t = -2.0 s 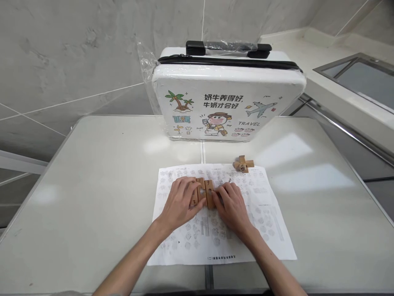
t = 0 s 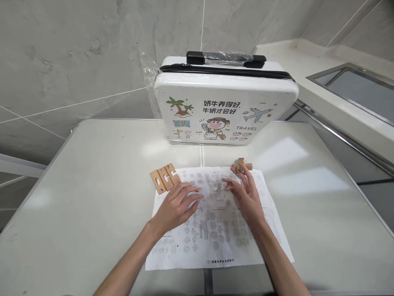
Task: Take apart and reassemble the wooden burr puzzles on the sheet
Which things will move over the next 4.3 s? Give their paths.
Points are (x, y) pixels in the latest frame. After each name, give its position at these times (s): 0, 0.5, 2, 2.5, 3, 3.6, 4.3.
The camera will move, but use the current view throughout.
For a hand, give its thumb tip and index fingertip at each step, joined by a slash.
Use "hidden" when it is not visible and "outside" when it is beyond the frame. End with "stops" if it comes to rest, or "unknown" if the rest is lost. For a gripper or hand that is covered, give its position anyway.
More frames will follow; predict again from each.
light wooden three-piece burr puzzle: (241, 167) (215, 189) (203, 204) (197, 196) (202, 201) stops
left hand: (196, 201)/(203, 199) (203, 207)/(195, 178) (209, 219)/(203, 193) (204, 210)/(199, 186) (209, 220)/(206, 194) (210, 217)/(203, 193) (201, 216)/(201, 199)
right hand: (235, 180)/(241, 164) (224, 196)/(219, 201) (207, 210)/(204, 199) (210, 199)/(210, 195) (209, 209)/(205, 200) (213, 203)/(209, 199) (216, 202)/(211, 199)

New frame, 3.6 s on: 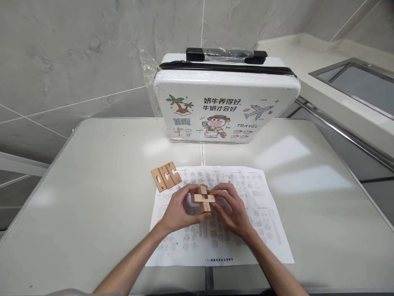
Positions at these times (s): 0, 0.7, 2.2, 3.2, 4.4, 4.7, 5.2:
light wooden three-piece burr puzzle: (204, 199) (206, 200) (199, 201) (170, 204) (165, 204) stops
left hand: (210, 215)/(203, 191) (202, 213)/(202, 197) (206, 209)/(207, 188) (179, 208)/(172, 191) (151, 158)/(150, 164) stops
right hand: (214, 201)/(209, 196) (217, 200)/(212, 197) (208, 208)/(206, 207) (212, 194)/(211, 197) stops

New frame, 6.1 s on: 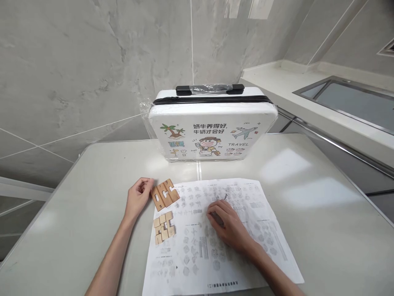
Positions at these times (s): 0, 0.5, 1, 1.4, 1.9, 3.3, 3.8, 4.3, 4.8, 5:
dark wooden three-piece burr puzzle: (165, 195) (165, 195) (165, 195) (165, 195) (167, 195) (177, 195) (220, 211) (221, 204) (221, 204) (221, 210)
left hand: (154, 180)/(153, 185) (154, 180)/(154, 186) (154, 181)/(153, 186) (156, 183)/(154, 187) (176, 204)/(172, 182) (185, 206)/(179, 181) (232, 229)/(220, 193) (217, 209)/(207, 196) (206, 202)/(207, 198) (212, 207)/(214, 201)
right hand: (210, 215)/(209, 219) (210, 215)/(208, 219) (210, 214)/(208, 219) (210, 215)/(208, 220) (210, 214)/(208, 219) (213, 211)/(210, 214) (226, 196)/(212, 198) (225, 199)/(215, 192) (223, 199)/(221, 212) (221, 212)/(222, 226)

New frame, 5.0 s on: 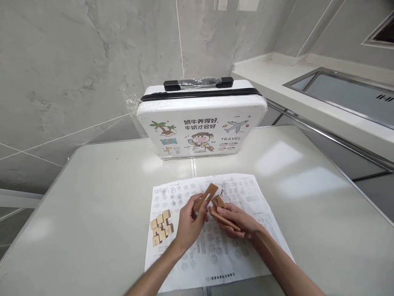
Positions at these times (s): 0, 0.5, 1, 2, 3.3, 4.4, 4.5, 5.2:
dark wooden three-piece burr puzzle: (215, 205) (215, 207) (218, 210) (220, 211) (216, 213) (209, 195) (209, 195) (212, 198)
left hand: (207, 203)/(208, 197) (208, 205)/(214, 196) (210, 210)/(217, 196) (213, 212)/(221, 199) (211, 209)/(215, 202) (198, 196)/(197, 186) (199, 197)/(197, 185) (205, 206)/(204, 187)
right hand: (215, 207)/(217, 221) (214, 209)/(219, 224) (216, 213)/(222, 225) (221, 212)/(223, 223) (212, 220)/(219, 226) (218, 200)/(221, 216) (219, 199)/(221, 215) (219, 201)/(225, 218)

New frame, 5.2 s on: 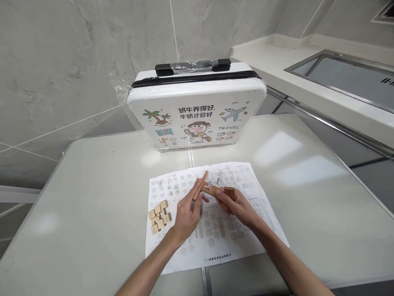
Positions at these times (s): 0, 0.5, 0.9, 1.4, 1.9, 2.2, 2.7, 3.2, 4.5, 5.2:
dark wooden three-piece burr puzzle: (208, 188) (208, 192) (206, 192) (208, 191) (209, 191) (210, 191) (197, 192) (204, 197) (203, 203) (202, 205)
left hand: (202, 196)/(201, 178) (200, 198)/(202, 179) (200, 198)/(203, 181) (205, 202)/(209, 184) (206, 204)/(211, 186) (199, 199)/(201, 180) (191, 185)/(198, 191) (195, 186)/(199, 195) (196, 189)/(199, 202) (195, 192)/(203, 195)
right hand: (215, 191)/(221, 206) (215, 197)/(227, 212) (211, 198)/(224, 213) (211, 197)/(221, 212) (211, 197)/(217, 213) (211, 199)/(216, 211) (217, 193)/(216, 203) (224, 186)/(217, 193) (216, 193)/(212, 195) (208, 198)/(207, 199)

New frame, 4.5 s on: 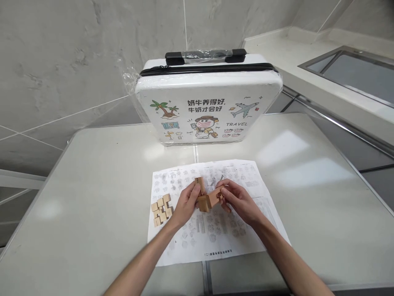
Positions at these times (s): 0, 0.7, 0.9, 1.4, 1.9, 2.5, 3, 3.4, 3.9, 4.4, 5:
dark wooden three-piece burr puzzle: (206, 198) (205, 201) (207, 198) (213, 198) (237, 167) (242, 162) stops
light wooden three-piece burr puzzle: (162, 210) (162, 210) (162, 210) (162, 210) (162, 210) (162, 210) (162, 211) (163, 209) (204, 197) (201, 198) (199, 197)
left hand: (201, 184)/(202, 197) (200, 187)/(207, 190) (201, 204)/(205, 178) (219, 206)/(212, 181) (216, 198)/(214, 181) (216, 203)/(222, 198) (174, 218)/(163, 194) (174, 216)/(166, 193) (212, 211)/(208, 182) (199, 211)/(198, 187) (202, 207)/(197, 184)
right hand: (221, 189)/(215, 190) (212, 194)/(210, 194) (213, 192)/(212, 193) (218, 188)/(217, 189) (243, 169)/(245, 172) (244, 173)/(248, 175) (217, 186)/(217, 186) (216, 186)/(216, 186) (216, 186)/(215, 187) (206, 207)/(211, 201) (210, 200)/(205, 192)

